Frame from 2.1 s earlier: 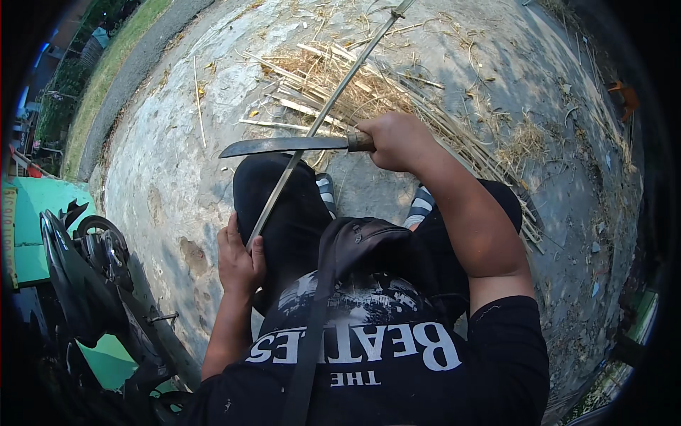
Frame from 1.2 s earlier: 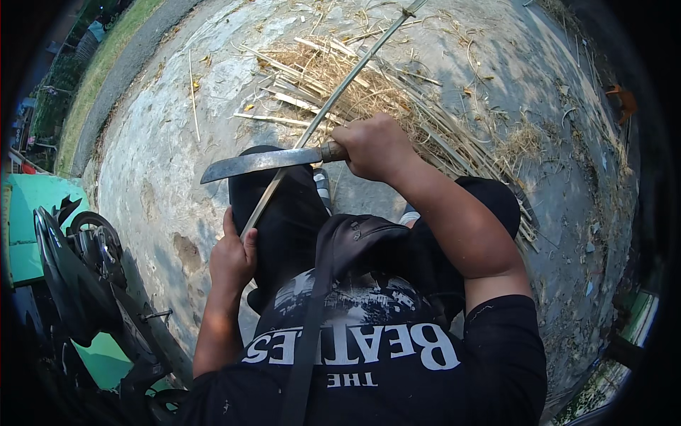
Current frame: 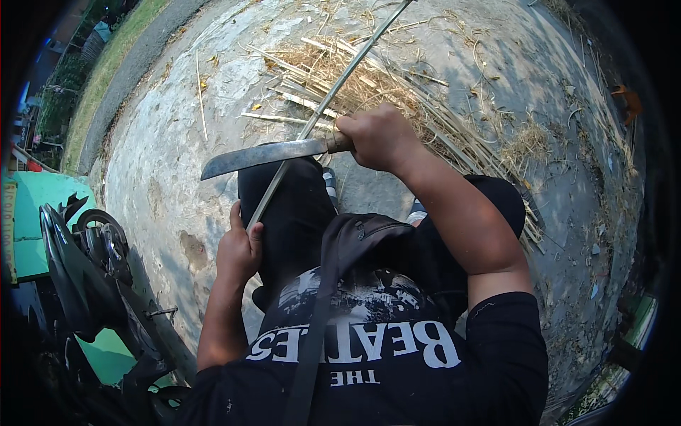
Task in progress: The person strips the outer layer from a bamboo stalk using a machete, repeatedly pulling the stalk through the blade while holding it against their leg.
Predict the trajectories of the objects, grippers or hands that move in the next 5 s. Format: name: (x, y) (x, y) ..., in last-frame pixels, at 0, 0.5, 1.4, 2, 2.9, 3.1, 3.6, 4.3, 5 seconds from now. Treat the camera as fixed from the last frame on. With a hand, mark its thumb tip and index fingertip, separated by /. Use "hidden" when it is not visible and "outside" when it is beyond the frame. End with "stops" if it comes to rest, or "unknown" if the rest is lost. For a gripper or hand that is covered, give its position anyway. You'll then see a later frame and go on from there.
machete: (279, 152) (283, 145) (282, 136) (336, 65) (299, 137) (342, 74) (354, 62) (356, 60) (293, 133)
long bamboo strip with a node: (317, 114) (314, 118) (316, 113) (321, 111) (315, 110) (326, 117) (328, 112) (332, 107) (325, 106)
left hand: (259, 223)/(234, 204) (257, 230)/(231, 208) (255, 226)/(231, 206) (255, 222)/(233, 205) (256, 241)/(234, 220) (256, 234)/(235, 214) (255, 231)/(236, 213) stops
right hand: (354, 136)/(355, 129) (361, 131)/(362, 127) (363, 127)/(362, 120) (393, 105)/(393, 98) (377, 128)/(375, 119) (402, 108)/(400, 101) (407, 105)/(405, 99) (410, 101)/(409, 95) (373, 123)/(373, 117)

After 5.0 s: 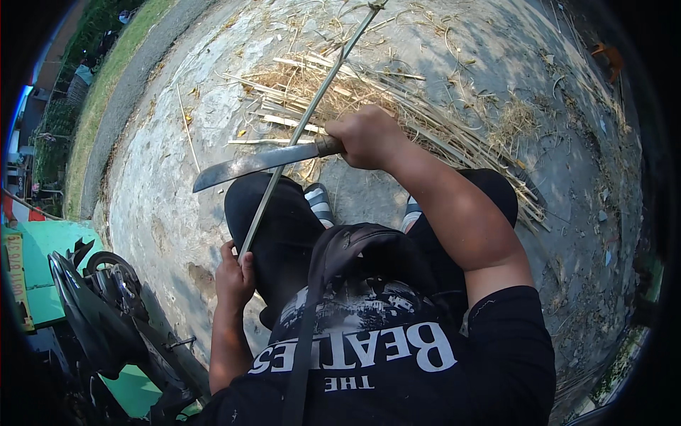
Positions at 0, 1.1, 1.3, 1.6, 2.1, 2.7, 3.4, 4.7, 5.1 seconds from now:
machete: (272, 159) (278, 163) (324, 74) (283, 134) (300, 87) (282, 122) (297, 136) (326, 64) (325, 71)
long bamboo strip with a node: (301, 126) (286, 126) (301, 133) (298, 124) (301, 116) (308, 117) (314, 118) (303, 122) (304, 128)
left hand: (250, 252)/(234, 243) (243, 271)/(241, 281) (241, 274)/(238, 285) (245, 274)/(241, 286) (247, 271)/(242, 281) (247, 269)/(239, 279) (246, 271)/(240, 279) (247, 268)/(245, 276) (246, 264)/(243, 275)
right hand: (348, 136)/(347, 129) (350, 132)/(351, 128) (381, 112)/(380, 106) (361, 125)/(361, 119) (373, 111)/(371, 103) (361, 121)/(359, 115) (372, 112)/(374, 108) (381, 110)/(378, 101) (379, 116)/(375, 108)

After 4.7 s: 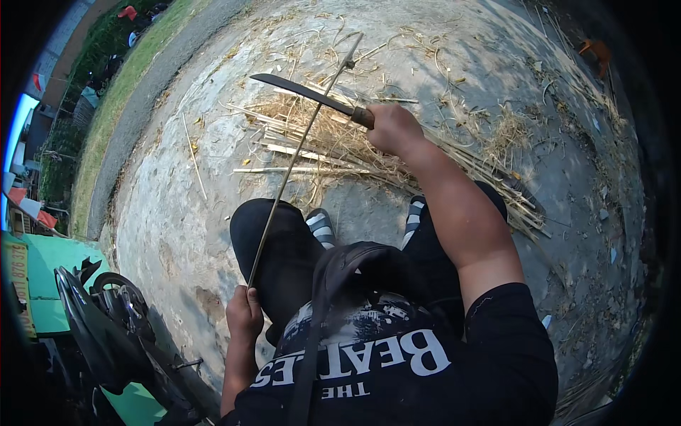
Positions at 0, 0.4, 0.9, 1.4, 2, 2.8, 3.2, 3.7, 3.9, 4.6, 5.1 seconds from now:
machete: (315, 96) (314, 102) (288, 134) (342, 83) (269, 159) (288, 141) (278, 131) (269, 176) (290, 126) (277, 135) (288, 126)
long bamboo strip with a node: (298, 151) (299, 157) (296, 151) (305, 159) (296, 150) (292, 148) (291, 142) (298, 140) (293, 143) (297, 133) (295, 142)
left hand: (252, 288)/(250, 297) (251, 285)/(248, 296) (252, 282)/(249, 292) (254, 280)/(250, 292) (253, 277)/(252, 288) (253, 270)/(251, 283) stops
right hand: (368, 135)/(364, 127) (367, 141)/(363, 134) (352, 157)/(346, 152) (375, 129)/(373, 123) (337, 170)/(334, 163) (349, 155)/(344, 147) (343, 158)/(339, 152) (336, 164)/(334, 159) (351, 147)/(349, 141) (343, 156)/(341, 148) (349, 149)/(346, 142)

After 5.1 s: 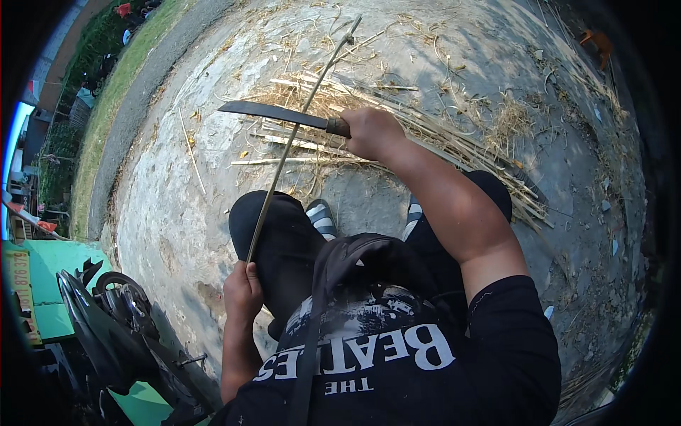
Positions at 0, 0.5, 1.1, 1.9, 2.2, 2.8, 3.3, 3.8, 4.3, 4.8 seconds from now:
machete: (287, 115) (297, 110) (264, 168) (319, 93) (272, 164) (310, 94) (289, 107) (293, 145) (378, 44) (428, 9)
long bamboo strip with a node: (295, 131) (297, 136) (298, 138) (295, 139) (295, 136) (295, 153) (294, 155) (313, 156) (268, 163) (204, 253)
left hand: (252, 262)/(250, 274) (251, 262)/(249, 275) (252, 263)/(249, 276) (249, 262)/(247, 274) (253, 259)/(251, 270) (258, 262)/(255, 273) (257, 268)/(256, 282) (241, 297)/(241, 307) (236, 290)/(242, 300) (241, 306)/(249, 313)
right hand: (351, 138)/(348, 130) (354, 138)/(351, 128) (337, 160)/(335, 155) (366, 130)/(364, 122) (345, 167)/(338, 161) (357, 131)/(359, 125) (346, 141)/(346, 132) (368, 140)/(368, 133) (431, 103)/(433, 93) (449, 80)/(454, 76)

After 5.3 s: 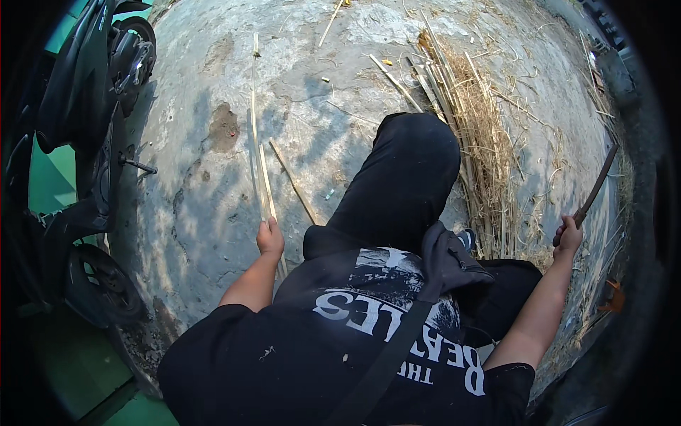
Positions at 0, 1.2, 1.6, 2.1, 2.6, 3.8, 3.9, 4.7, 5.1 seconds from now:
machete: (594, 192) (586, 218) (583, 211) (581, 211) (578, 208) (571, 205) (570, 202) (564, 197) (562, 193)
long bamboo strip with a node: (257, 154) (295, 130) (295, 130) (271, 86) (280, 132) (287, 157) (283, 161) (286, 152) (289, 153)
short tan bamboo strip: (297, 186) (297, 186) (286, 178) (269, 148) (274, 151) (280, 161) (280, 161) (278, 149) (272, 136)
left hand: (272, 216)/(272, 224) (309, 194)/(292, 197) (295, 188)/(286, 189) (268, 124)/(262, 125) (283, 173)/(278, 176) (298, 223)/(290, 222) (296, 226)/(288, 226) (293, 205)/(286, 208) (291, 207)/(283, 213)
right hand: (565, 215)/(568, 217) (562, 246)/(565, 251) (560, 239)/(563, 244) (559, 236)/(564, 242) (557, 235)/(562, 242) (554, 236)/(557, 238) (554, 235)/(557, 237) (549, 231)/(554, 235) (547, 230)/(553, 234)

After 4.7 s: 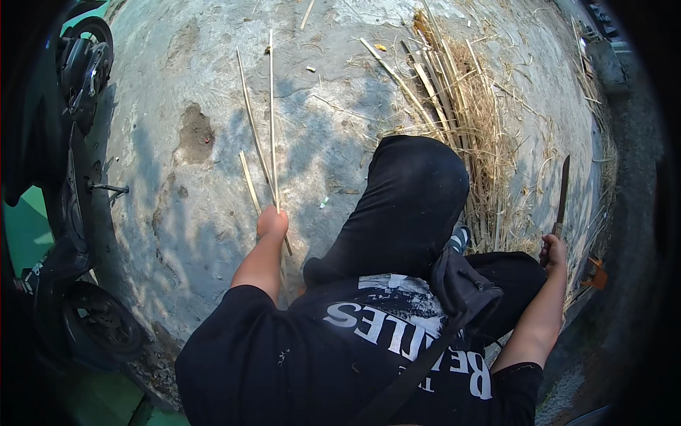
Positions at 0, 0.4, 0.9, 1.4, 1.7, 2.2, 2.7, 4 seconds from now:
machete: (562, 206) (560, 201) (559, 205) (558, 203) (565, 210) (518, 234) (492, 212) (509, 198)
short tan bamboo strip: (261, 154) (254, 144) (264, 138) stops
short pale bamboo strip: (256, 204) (256, 204) (263, 224) (238, 182) (250, 135) (252, 128) stops
left hand: (282, 211)/(274, 213) (280, 212)/(271, 219) (267, 224)/(256, 226) (231, 148)/(222, 150) (245, 132)/(236, 131) (242, 225)/(239, 229) (280, 177)/(279, 162) (248, 182)/(244, 184)
right hand: (545, 236)/(549, 240) (543, 235)/(548, 239) (543, 237)/(547, 239) (542, 236)/(546, 238) (543, 236)/(547, 240) (502, 267)/(507, 266) (481, 244)/(488, 241) (496, 239)/(500, 234)

